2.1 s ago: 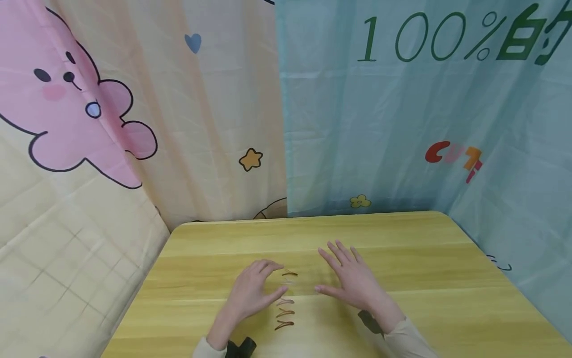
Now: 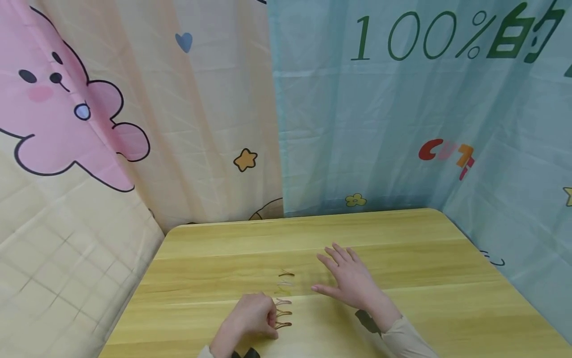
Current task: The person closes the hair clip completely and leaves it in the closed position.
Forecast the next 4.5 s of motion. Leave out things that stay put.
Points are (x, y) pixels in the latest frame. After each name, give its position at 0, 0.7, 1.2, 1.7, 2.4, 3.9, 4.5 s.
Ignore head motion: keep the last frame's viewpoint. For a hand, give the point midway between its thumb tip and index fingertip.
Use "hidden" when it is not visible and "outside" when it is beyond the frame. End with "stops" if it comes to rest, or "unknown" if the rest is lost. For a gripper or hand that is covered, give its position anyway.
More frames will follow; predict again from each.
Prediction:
red snap hair clip: (283, 324) (284, 324) (288, 322) (293, 305) (296, 300) (300, 282) (300, 281)
left hand: (272, 336) (274, 333) (276, 328) (283, 315) (288, 309) (293, 287) (294, 281)
right hand: (313, 272) (313, 272) (312, 274) (308, 277) (297, 301) (303, 287) (304, 286)

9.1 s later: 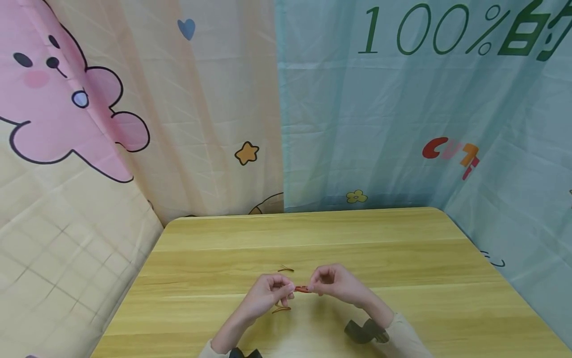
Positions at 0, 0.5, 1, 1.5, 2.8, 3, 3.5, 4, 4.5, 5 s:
red snap hair clip: (302, 289) (305, 293) (308, 300) (311, 308) stops
left hand: (293, 292) (294, 294) (282, 280) (282, 280) (285, 284) (285, 283) (276, 303) (273, 314) stops
right hand: (308, 290) (310, 294) (316, 301) (316, 309) (317, 310) (317, 309) (315, 303) (314, 293) stops

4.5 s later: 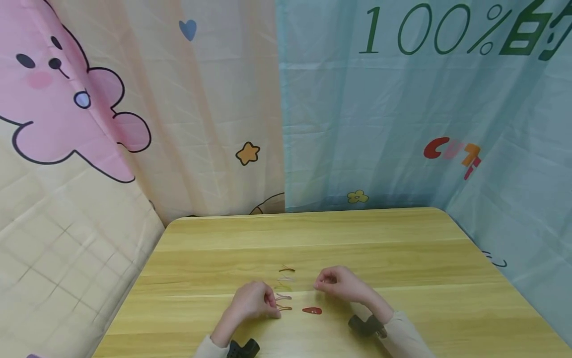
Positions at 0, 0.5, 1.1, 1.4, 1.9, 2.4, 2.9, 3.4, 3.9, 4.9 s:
orange snap hair clip: (283, 308) (284, 308) (285, 308) (291, 300) (296, 298) (297, 297) (299, 289) stops
left hand: (275, 316) (275, 317) (277, 315) (282, 309) (289, 306) (291, 305) (291, 295) (292, 288) stops
right hand: (314, 290) (314, 290) (315, 289) (309, 293) (300, 299) (300, 300) (302, 292) stops

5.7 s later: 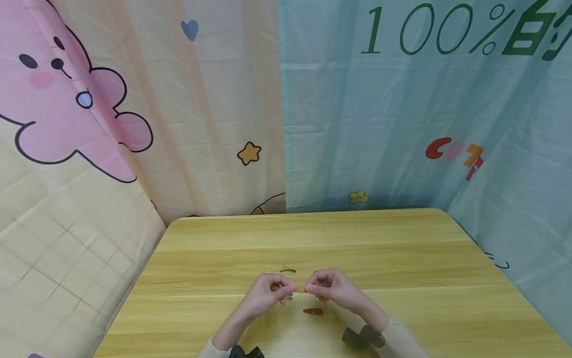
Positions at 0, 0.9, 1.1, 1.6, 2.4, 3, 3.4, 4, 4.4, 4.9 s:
orange snap hair clip: (299, 288) (299, 289) (299, 289) (298, 288) (301, 285) (305, 285) (308, 295) (309, 299) stops
left hand: (294, 293) (292, 292) (292, 291) (291, 291) (292, 287) (284, 281) stops
right hand: (304, 292) (304, 292) (304, 292) (305, 290) (307, 288) (312, 288) (314, 297) (315, 300) stops

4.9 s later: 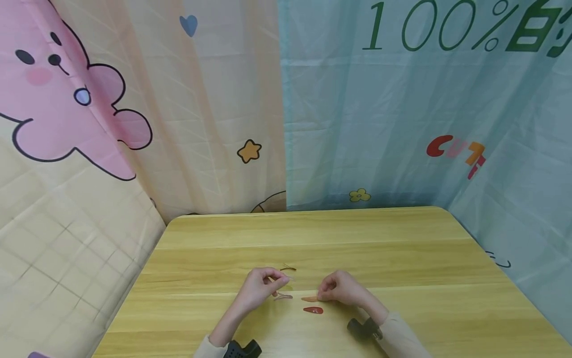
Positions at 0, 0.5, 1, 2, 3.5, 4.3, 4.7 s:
pink snap hair clip: (283, 296) (283, 296) (283, 296) (285, 296) (288, 295) (297, 294) (299, 295)
left hand: (286, 283) (285, 285) (278, 299) (277, 304) (281, 301) (290, 300) (292, 300)
right hand: (317, 300) (317, 299) (317, 297) (316, 281) (313, 283) (301, 297) (302, 296)

